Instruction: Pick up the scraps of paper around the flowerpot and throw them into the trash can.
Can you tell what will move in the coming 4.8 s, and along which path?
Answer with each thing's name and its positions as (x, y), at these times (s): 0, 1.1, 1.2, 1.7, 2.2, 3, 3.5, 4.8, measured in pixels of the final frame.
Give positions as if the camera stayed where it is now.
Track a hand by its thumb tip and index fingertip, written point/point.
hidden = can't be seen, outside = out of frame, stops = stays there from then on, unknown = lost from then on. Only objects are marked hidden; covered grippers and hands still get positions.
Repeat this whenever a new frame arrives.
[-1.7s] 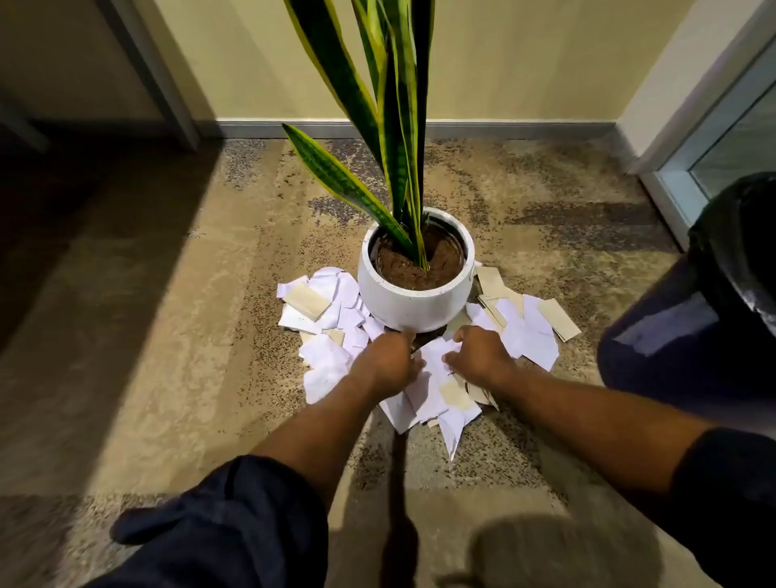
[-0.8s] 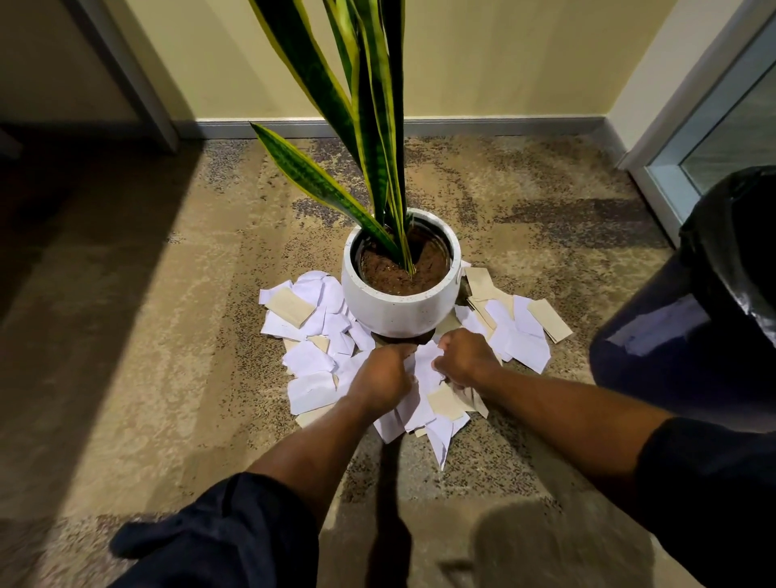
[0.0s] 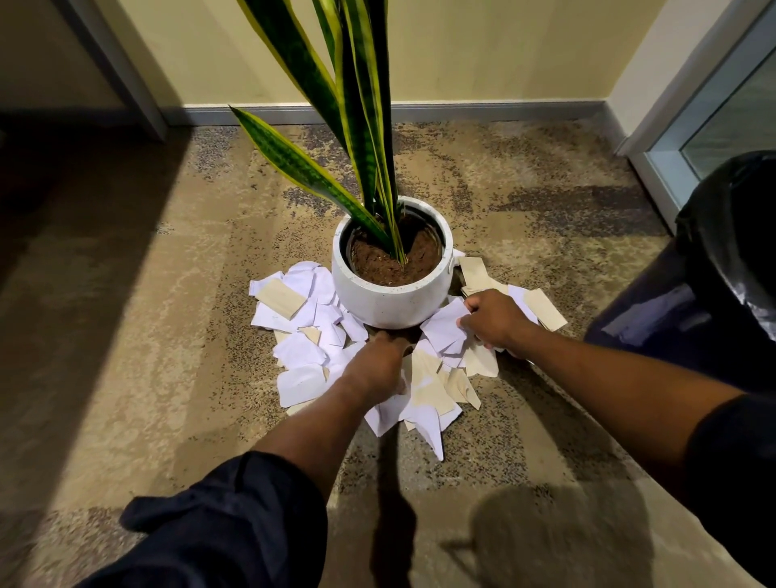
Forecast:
white paper scraps: (445, 327) (599, 186) (675, 155) outside outside hidden hidden hidden
white paper scraps: (401, 378) (536, 245) (601, 207) outside outside hidden hidden hidden
white paper scrap: (383, 415) (383, 415) (383, 415) (383, 415) (383, 415) (383, 415) (383, 415) (385, 388)
beige paper scraps: (430, 388) (430, 388) (430, 388) (430, 388) (430, 388) (430, 388) (430, 388) (416, 376)
left hand: (401, 392)/(406, 344) (514, 235)/(513, 230) (570, 198)/(570, 192) outside outside (595, 172)/(610, 177) (406, 341)/(404, 339) (375, 382)/(382, 353)
right hand: (466, 324)/(470, 322) (646, 178)/(631, 179) (735, 141)/(712, 136) outside outside (614, 149)/(639, 159) (448, 325)/(450, 330) (419, 363)/(412, 340)

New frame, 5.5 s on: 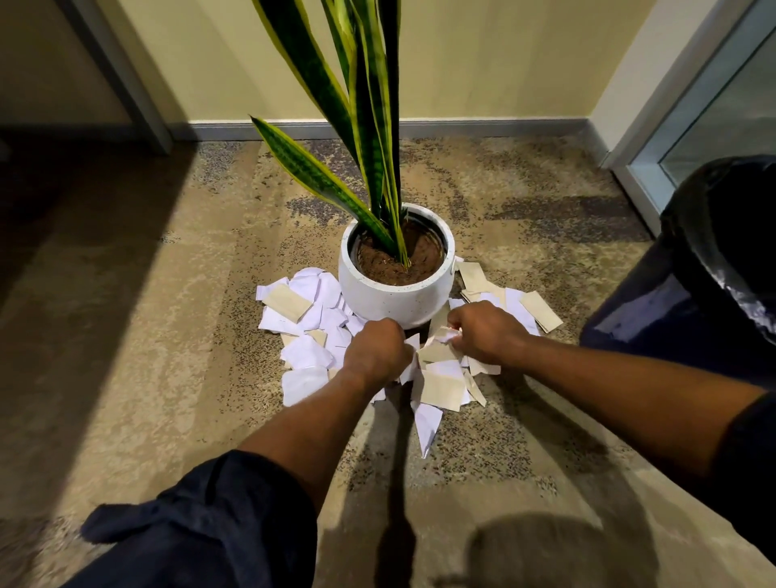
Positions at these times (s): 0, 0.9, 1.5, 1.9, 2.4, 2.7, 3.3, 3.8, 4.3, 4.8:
white paper scrap: (409, 359) outside outside hidden hidden hidden hidden hidden hidden hidden
beige paper scraps: (440, 347) outside hidden hidden hidden hidden hidden hidden hidden hidden
white paper scrap: hidden hidden hidden hidden (426, 431) (426, 431) (419, 409) (413, 392) (526, 290) outside
beige and white paper scraps: (441, 390) (441, 390) (441, 390) (441, 390) (441, 390) (441, 390) (432, 394) (450, 380) (538, 285) outside
left hand: (409, 347)/(401, 349) (764, 120)/(752, 129) outside outside (469, 269)/(472, 268) (409, 362)/(412, 354) (428, 414)/(412, 386) (412, 386)/(407, 377) (504, 270)/(500, 295) outside/(774, 164)
right hand: (451, 340)/(458, 335) outside outside outside (501, 268)/(501, 273) (442, 377)/(441, 360) (425, 397)/(429, 361) (451, 373)/(463, 362) (542, 268)/(537, 273) outside

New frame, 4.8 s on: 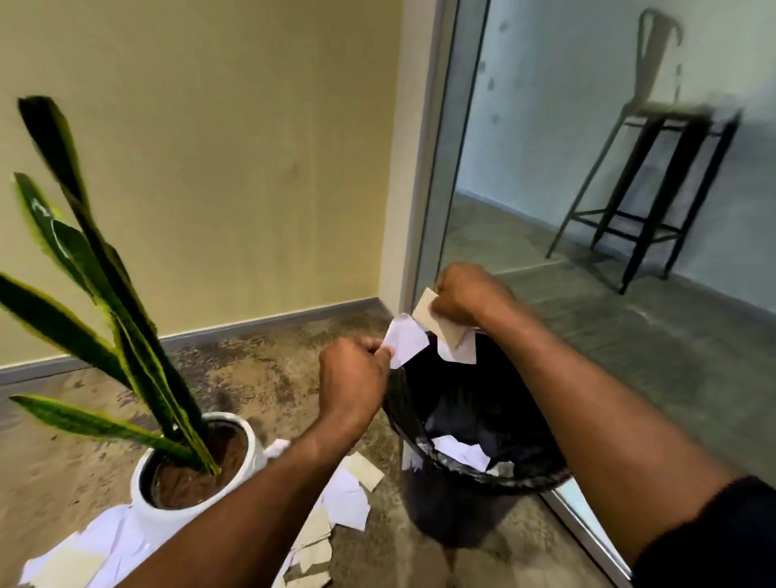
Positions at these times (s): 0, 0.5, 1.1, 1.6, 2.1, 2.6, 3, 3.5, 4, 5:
beige and white paper scraps: (445, 327) (473, 354) hidden hidden hidden hidden hidden hidden hidden hidden
white paper scraps: outside outside outside outside outside outside outside outside outside (239, 562)
left hand: (389, 345)/(389, 361) (436, 356)/(437, 363) (320, 392)/(324, 395) (175, 559)/(178, 553) outside outside/(183, 580) outside/(177, 587) outside outside outside
right hand: (438, 302)/(440, 296) (467, 334)/(477, 328) (325, 370)/(333, 372) (234, 561)/(230, 541) outside/(243, 552) (269, 568)/(261, 548) outside/(224, 572) outside/(222, 576) outside/(213, 587) (243, 555)/(241, 542)

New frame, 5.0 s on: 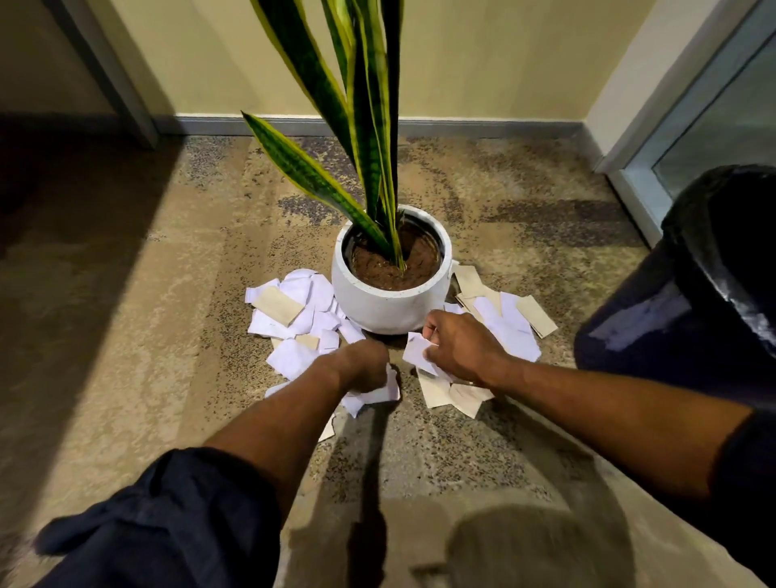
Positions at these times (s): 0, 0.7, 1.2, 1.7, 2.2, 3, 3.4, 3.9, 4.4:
white paper scraps: (376, 392) (636, 226) outside hidden hidden hidden hidden hidden hidden
white paper scraps: (421, 353) (687, 183) outside hidden hidden hidden hidden hidden hidden
beige paper scraps: (469, 399) (469, 399) (469, 399) (469, 399) (469, 399) (469, 399) (460, 398) (459, 397) (459, 383)
left hand: (386, 373)/(380, 370) (609, 207)/(609, 183) outside outside (590, 199)/(616, 163) (443, 383)/(430, 360) (448, 401)/(417, 353) stops
right hand: (427, 349)/(427, 338) (707, 163)/(714, 170) outside outside (657, 174)/(647, 168) (461, 399)/(459, 362) (459, 404)/(465, 347) (456, 388)/(467, 353) (456, 392)/(461, 360)

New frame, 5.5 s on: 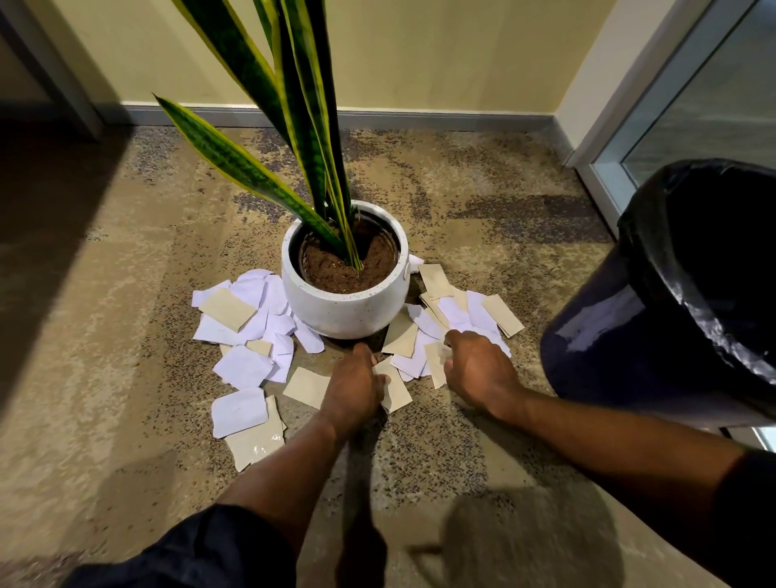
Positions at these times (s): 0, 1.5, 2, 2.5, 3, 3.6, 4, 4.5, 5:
beige paper scrap: (393, 386) outside hidden hidden hidden hidden hidden hidden hidden
beige paper scraps: (438, 363) outside hidden hidden hidden hidden hidden hidden hidden
bunch of beige paper scraps: hidden hidden (462, 367) (462, 367) (442, 357) (439, 359) (432, 357) stops
left hand: (387, 374)/(375, 363) outside (678, 186)/(641, 151) (441, 324)/(431, 326) (416, 343)/(391, 350) (423, 344)/(398, 351) (419, 350)/(401, 346) (417, 341)/(405, 362) (407, 337)/(402, 358)
right hand: (448, 353)/(449, 346) outside outside (475, 326)/(485, 324) (451, 352)/(470, 361) (435, 355)/(453, 362) (440, 363)/(447, 358) (429, 361)/(433, 355) (451, 361)/(447, 353)

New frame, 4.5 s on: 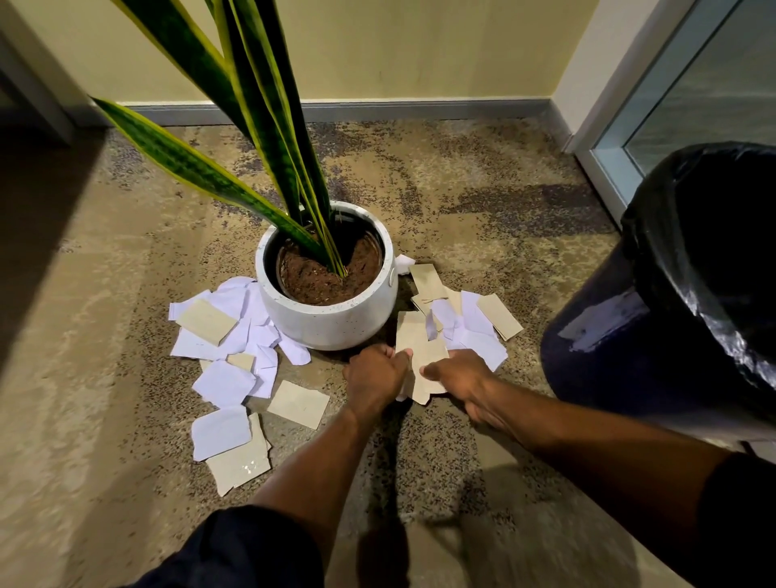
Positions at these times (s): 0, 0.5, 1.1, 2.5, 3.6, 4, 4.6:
bunch of beige paper scraps: (420, 360) (423, 360) (467, 287) hidden hidden hidden hidden
white paper scrap: hidden hidden (418, 395) hidden (416, 373) (414, 365) (410, 361)
white paper scraps: (481, 336) (481, 336) (481, 336) (481, 336) (458, 330) (457, 324) (458, 353)
left hand: (408, 348)/(396, 373) (398, 345)/(393, 367) (443, 299)/(438, 325) (717, 188)/(718, 186) (426, 387)/(391, 354) (420, 377)/(394, 352) (406, 368)/(395, 360)
right hand: (422, 369)/(427, 362) (445, 370)/(441, 360) (499, 269)/(491, 240) outside (436, 364)/(461, 331) (451, 343)/(455, 322) (477, 328)/(467, 323)

